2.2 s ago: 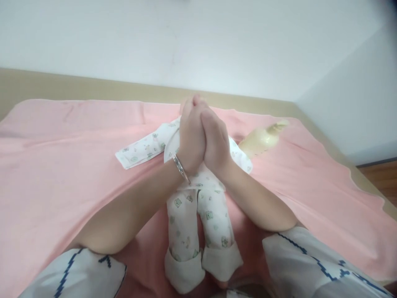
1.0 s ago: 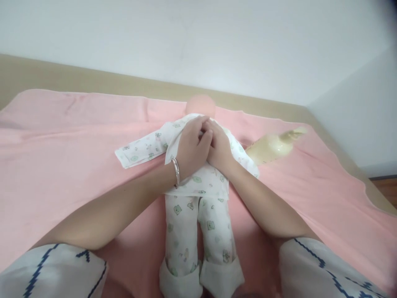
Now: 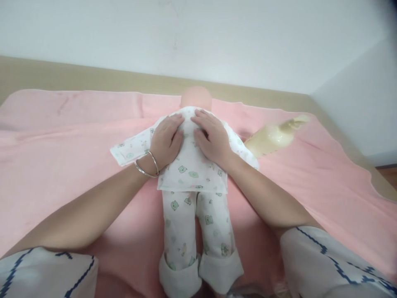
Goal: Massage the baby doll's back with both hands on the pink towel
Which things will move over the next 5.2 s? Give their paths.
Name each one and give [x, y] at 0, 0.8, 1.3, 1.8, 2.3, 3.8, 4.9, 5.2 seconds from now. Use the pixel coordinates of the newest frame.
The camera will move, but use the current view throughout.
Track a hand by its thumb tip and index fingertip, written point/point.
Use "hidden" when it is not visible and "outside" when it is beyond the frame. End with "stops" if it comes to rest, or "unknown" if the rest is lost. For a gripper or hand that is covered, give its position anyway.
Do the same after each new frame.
right hand: [198, 131]/[189, 120] [199, 131]/[189, 120] [198, 131]/[190, 120] [182, 149]/[184, 125] [191, 134]/[190, 113] [191, 138]/[192, 120] [194, 131]/[196, 112] [190, 143]/[194, 119]

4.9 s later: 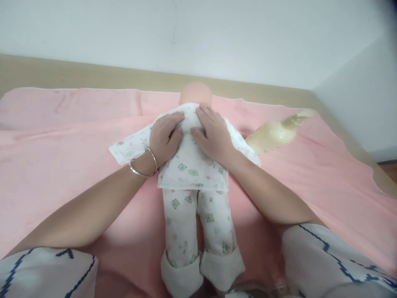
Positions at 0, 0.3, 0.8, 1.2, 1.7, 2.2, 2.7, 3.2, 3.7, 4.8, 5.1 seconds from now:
left hand: [179, 129]/[186, 118] [179, 131]/[185, 119] [178, 130]/[185, 119] [179, 129]/[185, 119] [189, 136]/[194, 124] [187, 124]/[183, 114] [191, 137]/[191, 115] [192, 128]/[189, 111] [198, 140]/[198, 123] [187, 127]/[191, 112] [187, 126]/[190, 112]
right hand: [194, 128]/[196, 109] [190, 140]/[194, 116] [188, 137]/[193, 112] [192, 130]/[200, 109] [197, 127]/[198, 110] [193, 140]/[196, 120] [201, 129]/[203, 113] [197, 135]/[199, 118] [202, 123]/[206, 110] [195, 129]/[191, 113] [195, 130]/[192, 114]

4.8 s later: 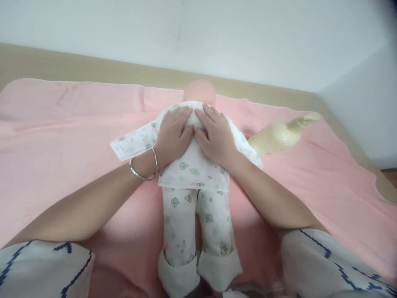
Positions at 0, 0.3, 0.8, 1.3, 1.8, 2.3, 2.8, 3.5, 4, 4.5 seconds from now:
left hand: [190, 125]/[194, 110] [189, 125]/[193, 110] [197, 137]/[198, 117] [196, 126]/[190, 109] [198, 138]/[203, 122] [191, 130]/[197, 112] [197, 134]/[203, 121] [190, 125]/[193, 112] stops
right hand: [198, 128]/[194, 111] [198, 129]/[195, 112] [205, 123]/[207, 112] [200, 134]/[206, 116] [206, 126]/[209, 108] [201, 137]/[207, 121] [207, 122]/[207, 109] [196, 136]/[187, 120] [200, 127]/[199, 107] [198, 129]/[200, 111]

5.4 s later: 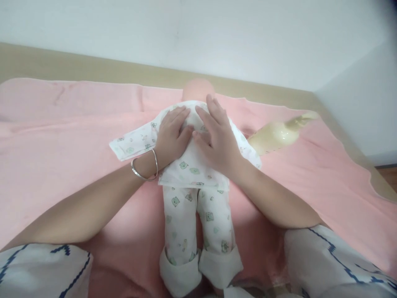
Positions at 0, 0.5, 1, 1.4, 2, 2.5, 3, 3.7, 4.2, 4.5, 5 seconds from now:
right hand: [198, 133]/[191, 112] [195, 137]/[186, 120] [197, 136]/[192, 113] [195, 137]/[187, 121] [194, 138]/[187, 121] [195, 138]/[187, 121] [194, 137]/[187, 120] [195, 137]/[188, 120] [195, 137]/[187, 121] [195, 136]/[188, 119] [198, 129]/[191, 112]

